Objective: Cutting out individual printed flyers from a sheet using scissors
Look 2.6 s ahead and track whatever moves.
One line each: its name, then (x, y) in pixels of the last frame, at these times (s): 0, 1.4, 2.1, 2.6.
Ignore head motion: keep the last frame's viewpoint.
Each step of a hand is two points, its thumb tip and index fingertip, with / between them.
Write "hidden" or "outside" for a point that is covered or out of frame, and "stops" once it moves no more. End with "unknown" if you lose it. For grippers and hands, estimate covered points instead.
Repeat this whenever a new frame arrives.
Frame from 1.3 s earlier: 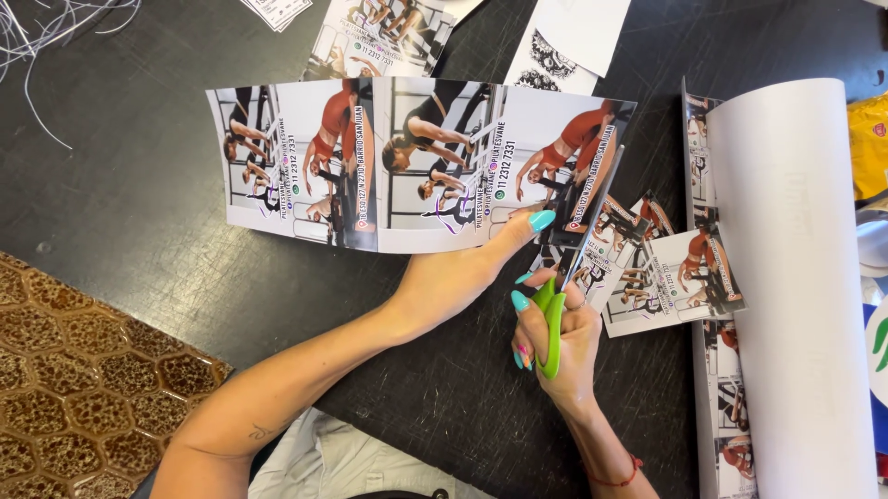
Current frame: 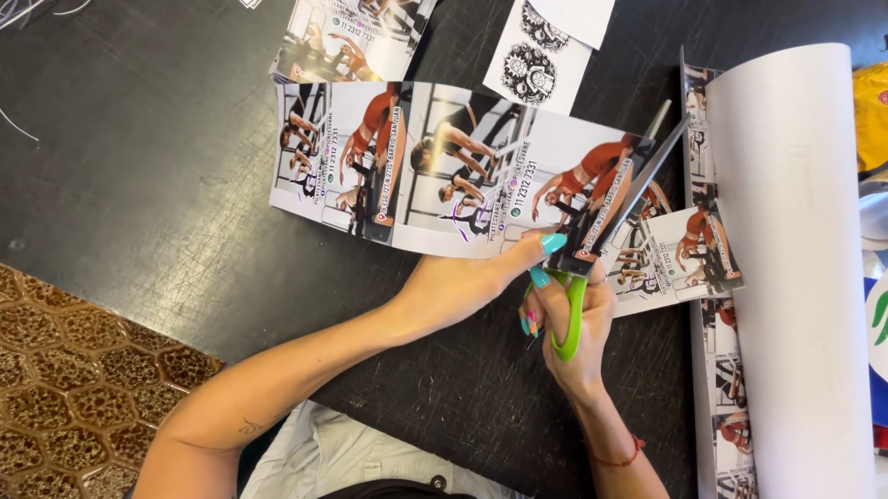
green-handled scissors: (583, 270) (581, 261) (538, 279) (608, 297)
printed pilates flyer sheet: (451, 173) (447, 170) (418, 136) (308, 77)
left hand: (548, 250)/(542, 206) (544, 244)/(541, 199) (518, 192)/(533, 181) (447, 115)/(434, 67)
right hand: (536, 271)/(549, 267) (540, 270)/(553, 268) (531, 286)/(504, 272) (564, 348)/(553, 285)

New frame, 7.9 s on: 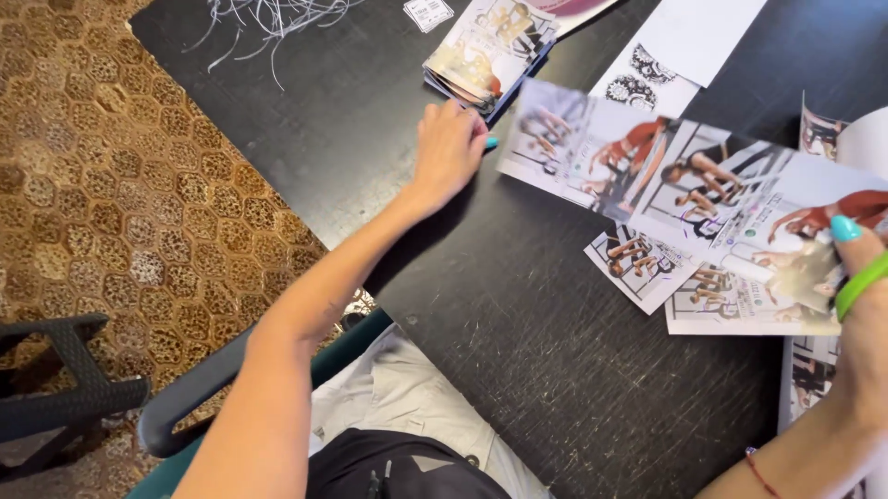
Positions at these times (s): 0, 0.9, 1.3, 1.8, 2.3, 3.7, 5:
green-handled scissors: (863, 281) outside outside outside outside outside outside
printed pilates flyer sheet: (687, 187) (577, 208) (577, 208) (577, 208) (577, 208) (702, 161) outside
thin paper trimming: hidden (355, 45) (332, 42) (331, 11) (389, 30) hidden hidden
left hand: (484, 136)/(480, 138) (314, 52)/(328, 52) (289, 42)/(296, 32) (276, 28)/(269, 3) (352, 30)/outside (585, 109)/(626, 108) (650, 10)/(643, 44)
right hand: (842, 212)/(829, 210) (835, 233)/(880, 207) outside unknown

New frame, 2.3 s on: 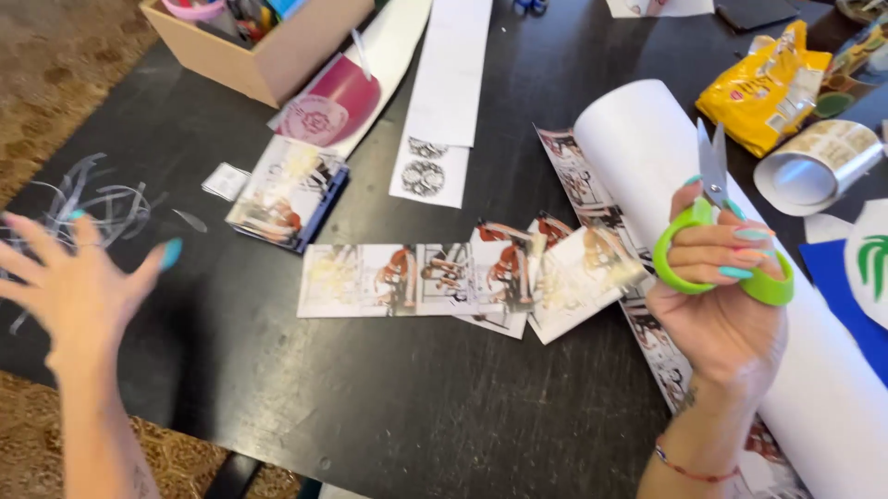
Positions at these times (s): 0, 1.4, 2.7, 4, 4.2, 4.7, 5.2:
green-handled scissors: (717, 222) (599, 181) (626, 205) (474, 264) stops
printed pilates flyer sheet: (416, 279) (474, 211) (403, 104) (457, 141) (457, 141) (445, 141) (444, 140)
left hand: (149, 240)/(98, 218) (373, 214)/(402, 200) (365, 141)/(382, 158) (396, 177)/(440, 190) (396, 185)/(433, 199) (390, 174)/(430, 193) (391, 176)/(431, 186)
right hand: (723, 215)/(700, 186) (549, 225)/(595, 168) (581, 209)/(596, 192) (446, 291)/(447, 266) stops

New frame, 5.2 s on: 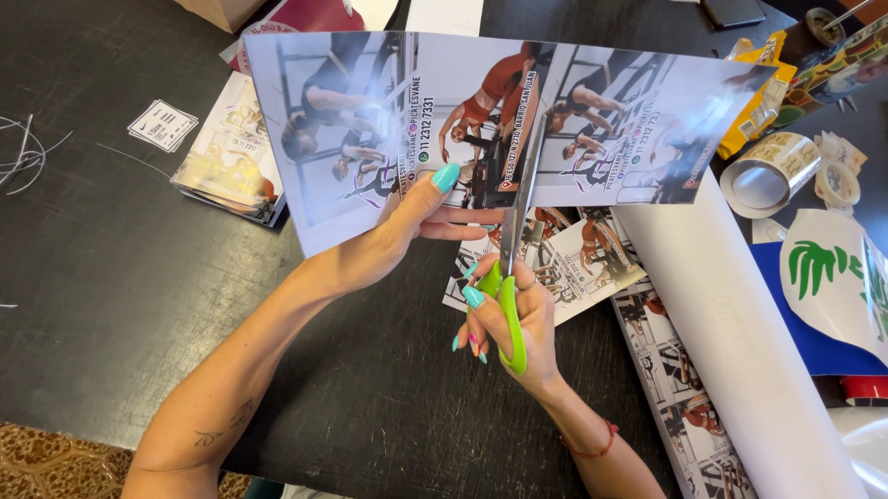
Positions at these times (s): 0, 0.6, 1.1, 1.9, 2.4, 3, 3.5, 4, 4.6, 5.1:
green-handled scissors: (506, 274) (504, 275) (503, 274) (532, 276) (527, 272) (527, 269) (527, 258) (523, 233) (603, 221) (600, 228)
printed pilates flyer sheet: (499, 128) (501, 128) (494, 130) (465, 157) (462, 158) (465, 161) (469, 161) (409, 146) (489, 204) (423, 162)
left hand: (452, 175)/(487, 187) (454, 177)/(496, 177) (450, 184)/(491, 182) (480, 216)/(509, 191) (483, 218)/(508, 186) (488, 213)/(519, 187) (488, 203)/(529, 205) (447, 183)/(452, 183) (517, 241)/(500, 209) (507, 210)/(466, 212)
right hand: (472, 299)/(472, 277) (468, 298)/(471, 282) (467, 295)/(472, 282) (487, 296)/(488, 269) (488, 295)/(489, 272) (485, 289)/(487, 271) (486, 278)/(493, 266) (497, 246)/(495, 232) (547, 231)/(580, 207) (559, 241)/(563, 210)

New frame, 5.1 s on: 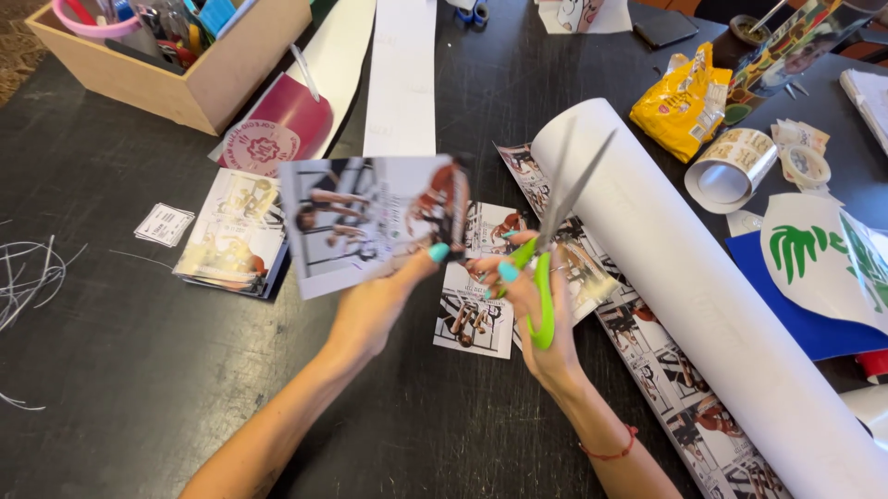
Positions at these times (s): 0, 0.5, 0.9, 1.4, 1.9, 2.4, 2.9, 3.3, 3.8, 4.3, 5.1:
green-handled scissors: (541, 252) (452, 308) (459, 302) (458, 305) (459, 307) (460, 305) (461, 307) (479, 303) (478, 300) (477, 299) (477, 293)
printed pilates flyer sheet: (377, 222) (309, 201) (322, 204) (319, 212) (320, 211) (329, 208) (326, 210) (371, 223) (371, 228) (374, 221) (387, 223)
left hand: (453, 251)/(427, 257) (390, 223)/(400, 205) (407, 242)/(415, 221) (398, 249)/(407, 228) (399, 245)/(409, 222) (404, 249)/(415, 227) (409, 253)/(415, 229) (446, 279)/(445, 245) (432, 270)/(436, 237) (440, 276)/(448, 246) (449, 284)/(452, 251)
right hand: (505, 270)/(509, 241) (431, 353)/(419, 297) (432, 341)/(428, 303) (430, 342)/(427, 309) (430, 340)/(429, 313) (428, 334)/(431, 315) (430, 335)/(434, 316) (441, 322)/(444, 296) (443, 321)/(450, 302) (442, 318)/(447, 299) (445, 314)/(448, 300)

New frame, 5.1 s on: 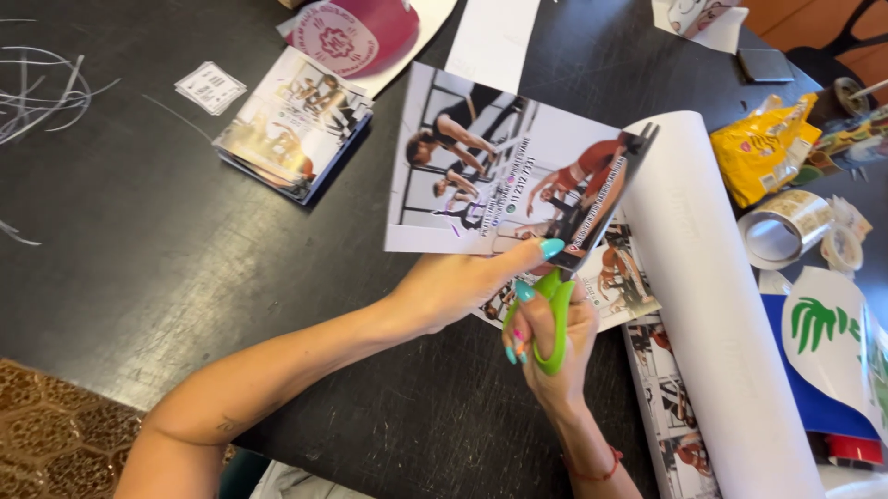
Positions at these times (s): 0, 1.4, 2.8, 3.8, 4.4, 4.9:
green-handled scissors: (563, 277) (636, 262) (541, 282) (539, 279) (538, 280) (562, 276)
printed pilates flyer sheet: (506, 173) (552, 208) (468, 125) (471, 126) (471, 125) (500, 154)
left hand: (563, 262)/(560, 226) (585, 255)/(578, 247) (531, 169)/(505, 137) (530, 170)/(507, 129) (527, 171)/(498, 121) (550, 199)/(552, 180)
right hand: (523, 288)/(526, 275) (580, 272)/(613, 249) (503, 298)/(504, 273) (499, 292)/(505, 285) (497, 290)/(505, 286) (517, 287)/(525, 273)

